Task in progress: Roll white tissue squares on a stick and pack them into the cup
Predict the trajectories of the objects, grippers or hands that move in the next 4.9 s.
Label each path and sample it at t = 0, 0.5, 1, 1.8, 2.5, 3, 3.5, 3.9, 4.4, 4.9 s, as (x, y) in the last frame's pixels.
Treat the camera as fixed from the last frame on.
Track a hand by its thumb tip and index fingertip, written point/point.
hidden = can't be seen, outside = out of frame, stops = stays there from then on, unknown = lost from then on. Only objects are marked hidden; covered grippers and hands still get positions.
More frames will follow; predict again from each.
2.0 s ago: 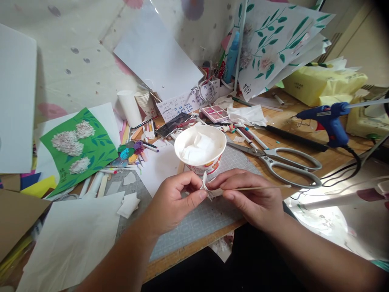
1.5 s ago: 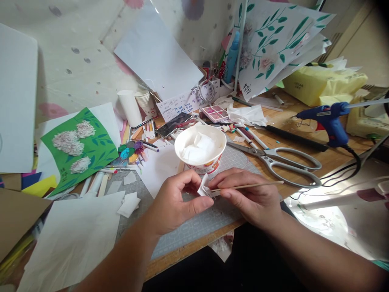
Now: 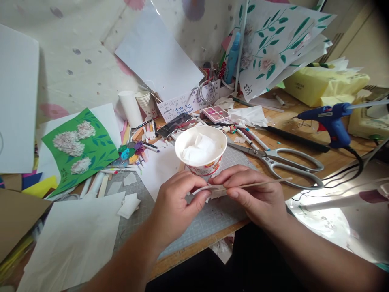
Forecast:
thin stick-like metal tweezers: (252, 183) (249, 192) (253, 189) (252, 190) (252, 193) (255, 191) (254, 194) (254, 193) (253, 195) (257, 192)
left hand: (204, 188)/(207, 193) (206, 186)/(207, 188) (208, 189)/(211, 193) (202, 189)/(209, 191) (205, 189)/(208, 190) (213, 196)/(212, 199) (213, 198)/(213, 198) (212, 198)/(212, 200) (212, 197)/(207, 196) (200, 193)/(199, 204)
right hand: (226, 192)/(224, 191) (227, 199)/(224, 198) (230, 198)/(229, 194) (230, 199)/(229, 195) (226, 201)/(223, 199) (229, 202)/(227, 195) (229, 203)/(226, 200) (229, 203)/(226, 200) (226, 203)/(223, 201) (228, 196)/(226, 195)

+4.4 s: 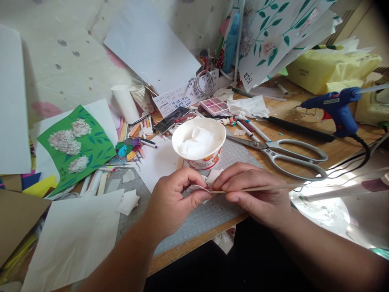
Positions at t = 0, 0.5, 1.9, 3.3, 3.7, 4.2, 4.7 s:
thin stick-like metal tweezers: (253, 189) (258, 185) (251, 186) (251, 179) (251, 179) (250, 179) (251, 183)
white tissue square: (204, 189) (208, 182) stops
left hand: (211, 192)/(205, 191) (198, 188)/(197, 200) (207, 184)/(205, 197) (208, 183)/(206, 195) (210, 187)/(206, 194) (209, 185)/(205, 193) (207, 183)/(204, 192)
right hand: (225, 199)/(221, 197) (227, 191)/(224, 190) (222, 196)/(220, 195) (224, 189)/(222, 189) (227, 191)/(225, 189) (224, 191)/(223, 190) (223, 195)/(221, 195)

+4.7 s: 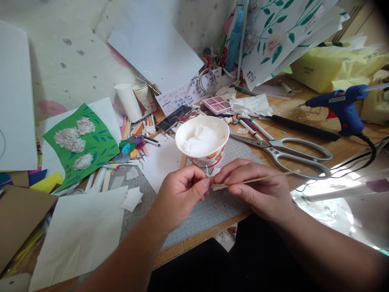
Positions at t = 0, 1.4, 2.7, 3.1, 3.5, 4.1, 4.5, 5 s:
thin stick-like metal tweezers: (255, 179) (258, 157) (256, 172) (262, 174) (260, 174) (258, 182) (255, 181) (255, 159)
white tissue square: (210, 181) (210, 172) (204, 183) (209, 186) (208, 186) (207, 176) (207, 175) (214, 180)
left hand: (210, 180)/(207, 189) (204, 183)/(198, 188) (215, 184)/(208, 185) (215, 187)/(210, 191) (216, 186)/(210, 188) (211, 182)/(208, 191) (207, 184)/(206, 190) (206, 186)/(202, 191)
right hand: (227, 192)/(225, 191) (237, 163)/(238, 166) (232, 181)/(232, 179) (236, 185)/(236, 180) (232, 185)/(231, 183) (225, 186)/(221, 186) (222, 185)/(219, 185) (238, 163)/(239, 166)

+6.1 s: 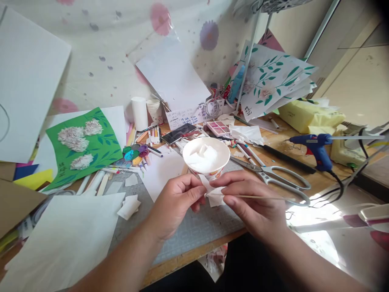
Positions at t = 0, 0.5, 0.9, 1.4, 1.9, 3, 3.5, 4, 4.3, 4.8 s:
thin stick-like metal tweezers: (255, 197) (251, 182) (243, 146) (259, 189) (235, 193) (257, 183) (254, 185) (253, 189) stops
white tissue square: (206, 184) (208, 187) (203, 179) (199, 158) hidden hidden hidden hidden hidden hidden
white tissue square: hidden hidden (219, 195) (219, 195) (218, 197) (221, 195) (215, 204) (217, 204) stops
left hand: (209, 185)/(203, 197) (209, 188)/(202, 198) (199, 186)/(191, 195) (197, 160)/(195, 165) (200, 184)/(205, 186) (221, 200)/(215, 191) (218, 198)/(214, 202) (219, 199)/(216, 204) (220, 201)/(215, 205) (224, 203)/(214, 207)
right hand: (223, 197)/(221, 198) (226, 180)/(223, 181) (224, 146)/(223, 149) (239, 191)/(236, 194) (222, 195)/(220, 198) (244, 187)/(245, 188) (237, 192)/(238, 188) (235, 199)/(235, 192) (235, 201)/(236, 193) (233, 201)/(234, 196)

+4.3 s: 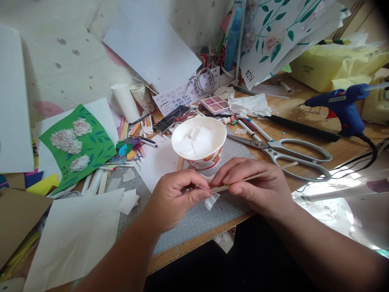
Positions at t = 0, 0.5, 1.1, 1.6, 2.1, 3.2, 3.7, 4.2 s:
white tissue square: (210, 197) (210, 199) (208, 202) (208, 202) (208, 203) (206, 190) (209, 189) (207, 187)
left hand: (215, 191)/(209, 196) (219, 194)/(208, 198) (213, 196)/(208, 197) (214, 198)/(207, 198) (214, 198)/(209, 198) (200, 184)/(190, 187) (208, 189)/(204, 194) (206, 189)/(204, 193)
right hand: (229, 193)/(228, 185) (227, 194)/(225, 188) (226, 196)/(224, 191) (225, 197)/(222, 192) (223, 200)/(220, 195) (224, 186)/(222, 184) (218, 192)/(214, 190) (218, 187)/(215, 188)

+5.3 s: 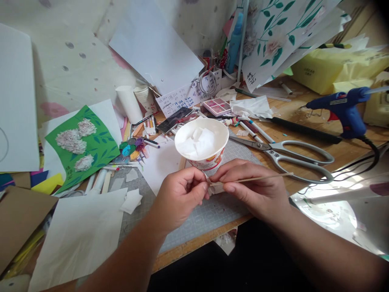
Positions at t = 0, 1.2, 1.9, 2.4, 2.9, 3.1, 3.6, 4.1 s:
thin stick-like metal tweezers: (252, 179) (273, 160) (248, 172) (255, 178) (252, 181) (252, 181) (252, 182) (265, 184)
white tissue square: (210, 186) (204, 176) (203, 183) (210, 201) (210, 204) (209, 204) (209, 204) (212, 190)
left hand: (210, 186)/(208, 189) (199, 179)/(194, 189) (210, 184)/(204, 179) (214, 192)/(210, 197) (215, 196)/(209, 200) (216, 197)/(209, 200) (215, 197)/(201, 193) (205, 187)/(199, 198)
right hand: (222, 187)/(219, 186) (225, 157)/(221, 156) (226, 182)/(227, 182) (229, 191)/(229, 185) (227, 196)/(227, 191) (227, 197)/(226, 192) (224, 197)/(222, 195) (229, 192)/(225, 191)

